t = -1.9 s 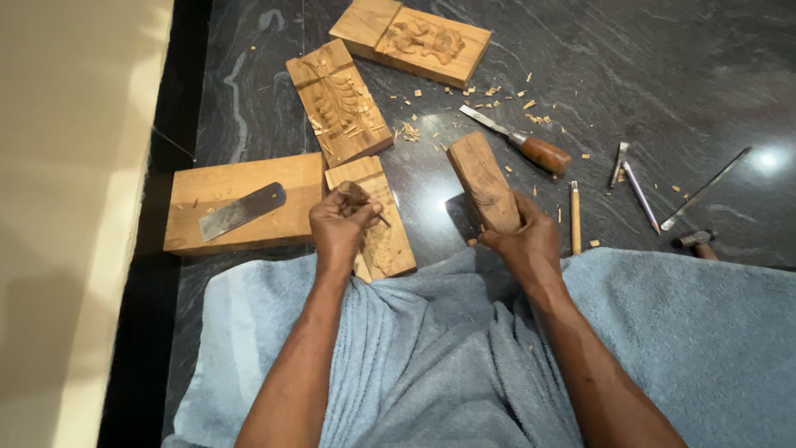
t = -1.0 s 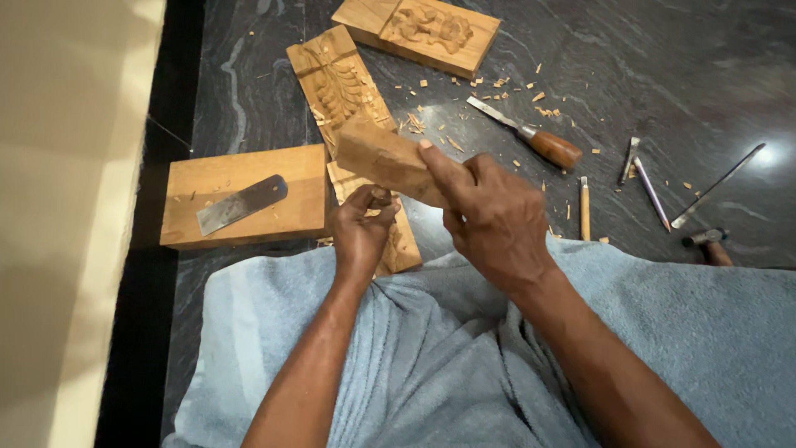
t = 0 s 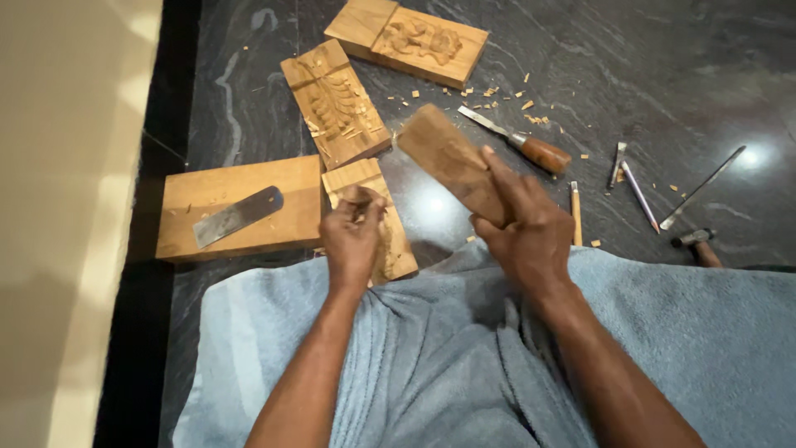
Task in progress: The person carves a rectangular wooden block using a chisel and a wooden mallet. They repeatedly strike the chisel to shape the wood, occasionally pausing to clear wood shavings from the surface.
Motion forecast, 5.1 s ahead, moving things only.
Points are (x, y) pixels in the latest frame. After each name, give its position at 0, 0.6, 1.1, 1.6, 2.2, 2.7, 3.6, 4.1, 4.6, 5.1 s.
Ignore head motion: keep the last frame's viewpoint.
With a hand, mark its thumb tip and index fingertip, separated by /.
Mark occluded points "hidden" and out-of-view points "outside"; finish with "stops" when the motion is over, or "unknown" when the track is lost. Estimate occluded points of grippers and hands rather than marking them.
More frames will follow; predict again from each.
wooden mallet: (458, 168) (474, 167) (470, 170) (402, 191) (418, 193) (454, 169) (407, 188) (395, 184) (449, 143) (438, 142)
small thin carving chisel: (361, 203) (358, 201) (370, 204) (381, 220) (364, 214) (367, 206) (385, 219) (386, 218) (354, 202) (369, 200)
left hand: (378, 201)/(380, 202) (379, 210)/(383, 205) (389, 212)/(390, 208) (400, 215)/(394, 209) (384, 211)/(387, 208) (390, 210)/(390, 206) (402, 210)/(395, 199) (400, 214)/(393, 208) (377, 205)/(378, 203) (391, 205)/(388, 203)
right hand: (473, 223)/(486, 150) (484, 222)/(503, 147) (479, 223)/(495, 152) (451, 200)/(417, 169) (449, 224)/(440, 168) (468, 222)/(481, 152) (454, 204)/(423, 169) (435, 194)/(408, 163) (460, 202)/(479, 125) (457, 202)/(472, 124)

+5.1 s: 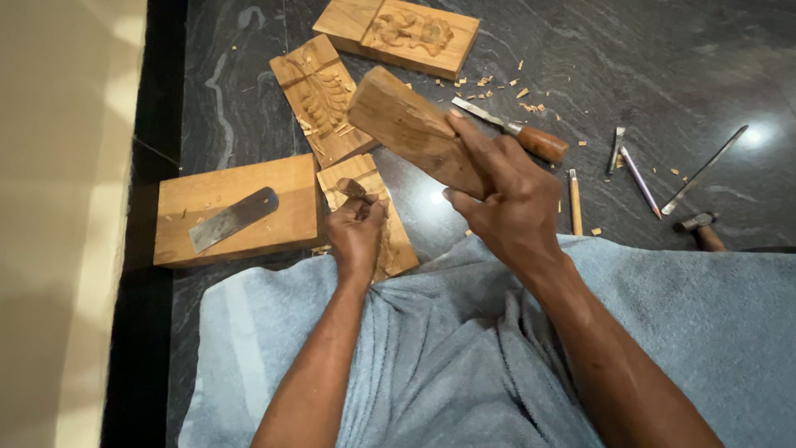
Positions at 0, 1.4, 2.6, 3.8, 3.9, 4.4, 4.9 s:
wooden mallet: (423, 136) (442, 127) (393, 173) (408, 155) (392, 169) (386, 198) (433, 157)
small thin carving chisel: (359, 198) (353, 196) (375, 204) (377, 210) (380, 210) (378, 223) (335, 215)
left hand: (383, 202)/(379, 200) (375, 201)/(378, 200) (393, 208)/(388, 202) (393, 211)/(388, 204) (395, 211)/(387, 203) (394, 218)/(387, 210) (364, 211)/(363, 203)
right hand: (447, 197)/(457, 115) (451, 193)/(474, 108) (432, 202)/(421, 147) (434, 205)/(444, 133) (433, 203)/(424, 150) (431, 215)/(404, 175) (446, 213)/(462, 139)

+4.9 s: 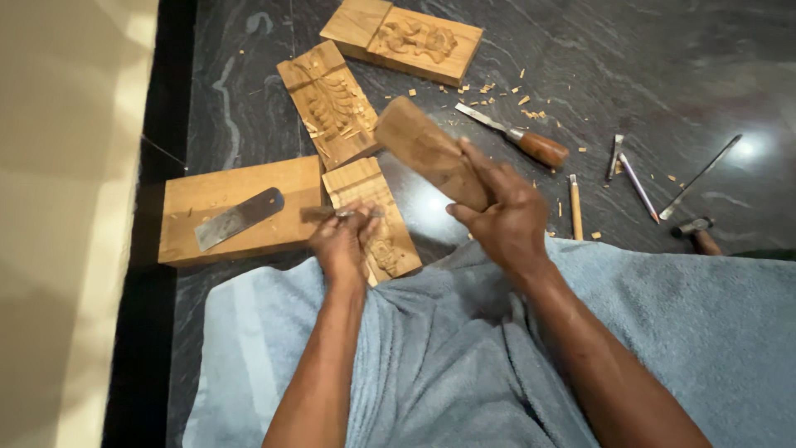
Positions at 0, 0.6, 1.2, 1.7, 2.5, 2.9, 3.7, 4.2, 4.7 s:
wooden mallet: (437, 156) (454, 137) (393, 193) (382, 204) (548, 149) (479, 202) (471, 193) stops
small thin carving chisel: (338, 214) (371, 210) (386, 224) (386, 205) (385, 169) (462, 231) (465, 229) (447, 241) (431, 240)
left hand: (367, 210)/(365, 203) (393, 213)/(394, 210) (397, 215)/(394, 210) (392, 215)/(385, 217) (389, 162)/(405, 162) (497, 239)/(507, 212) (486, 242)/(484, 231) (391, 191)/(348, 154) (399, 198)/(363, 159)
right hand: (448, 211)/(465, 138) (463, 200)/(490, 120) (440, 209)/(410, 177) (431, 218)/(394, 200) (525, 208)/(568, 137) (496, 219)/(491, 203) (472, 245)/(465, 253) (454, 248)/(441, 231) (439, 247)/(427, 230)

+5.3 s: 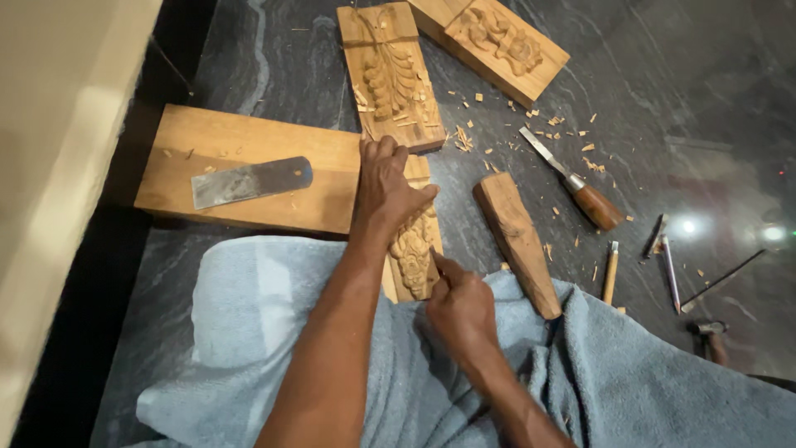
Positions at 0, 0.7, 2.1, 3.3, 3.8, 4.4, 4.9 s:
small thin carving chisel: (442, 268) (472, 277) (456, 247) (448, 260) (469, 269) (450, 258) (446, 259)
left hand: (435, 190)/(409, 159) (430, 177)/(408, 155) (417, 171)/(411, 162) (411, 167)/(411, 159) stops
right hand: (443, 282)/(432, 253) (476, 276)/(464, 254) (470, 261)/(441, 242) (454, 280)/(445, 258) (475, 292)/(466, 262) (459, 279)/(450, 255) (453, 281)/(448, 258)

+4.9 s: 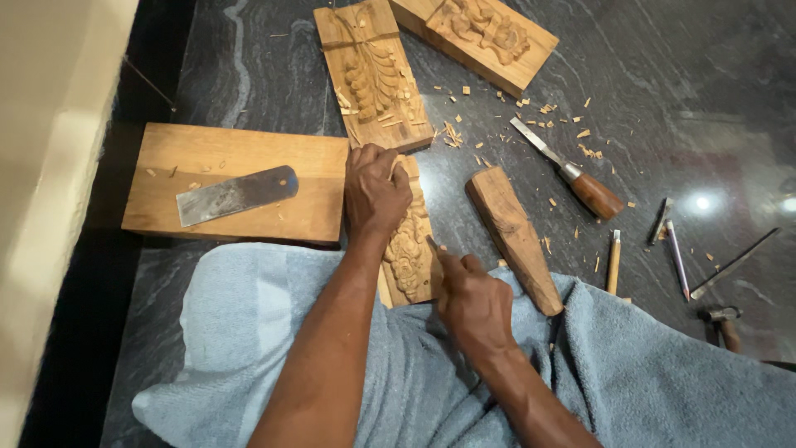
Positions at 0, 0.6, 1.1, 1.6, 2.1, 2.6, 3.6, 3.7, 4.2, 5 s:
small thin carving chisel: (439, 254) (445, 257) (438, 257) (435, 259) (441, 250) (440, 253) (475, 256) (455, 257) (436, 251) (443, 229)
right hand: (448, 275)/(441, 253) (448, 267)/(445, 250) (444, 279)/(441, 258) (433, 278)/(433, 263) (436, 262)/(436, 239) (448, 278)/(440, 252) (473, 259)/(464, 241) (465, 269)/(455, 247) (438, 273)/(436, 248) (475, 249)/(448, 223)

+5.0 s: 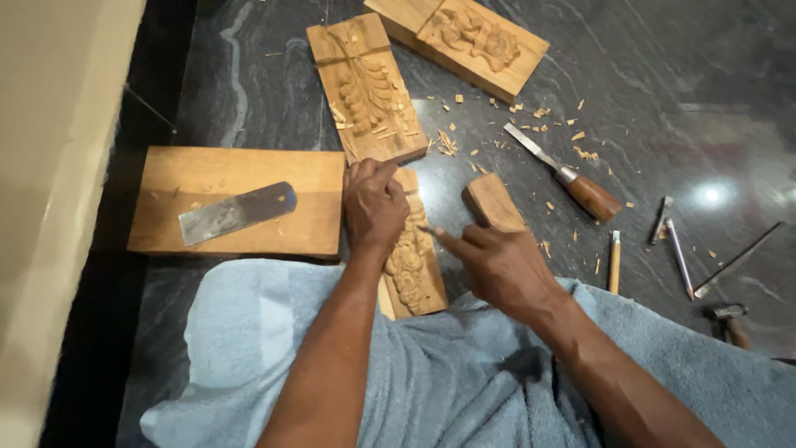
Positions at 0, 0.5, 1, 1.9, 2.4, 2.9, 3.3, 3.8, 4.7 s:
wooden mallet: (505, 220) (505, 220) (505, 220) (505, 220) (505, 220) (505, 220) (505, 220) (505, 220) (511, 246)
small thin carving chisel: (442, 236) (446, 255) (446, 247) (504, 251) (444, 257) (439, 255) (481, 251) (501, 266) (385, 202)
left hand: (389, 180)/(396, 168) (391, 182)/(396, 167) (391, 181)/(397, 168) (382, 180)/(396, 164) (391, 176)/(395, 165) (390, 177)/(396, 163) (387, 178)/(394, 165) (491, 281)/(514, 242) (402, 214)/(402, 207)
right hand: (474, 255)/(446, 230) (460, 277)/(447, 252) (457, 265)/(444, 248) (510, 265)/(500, 245) (454, 271)/(441, 248) (446, 269)/(434, 248) (484, 268)/(481, 240) (503, 277)/(513, 249) (509, 293)/(533, 265)

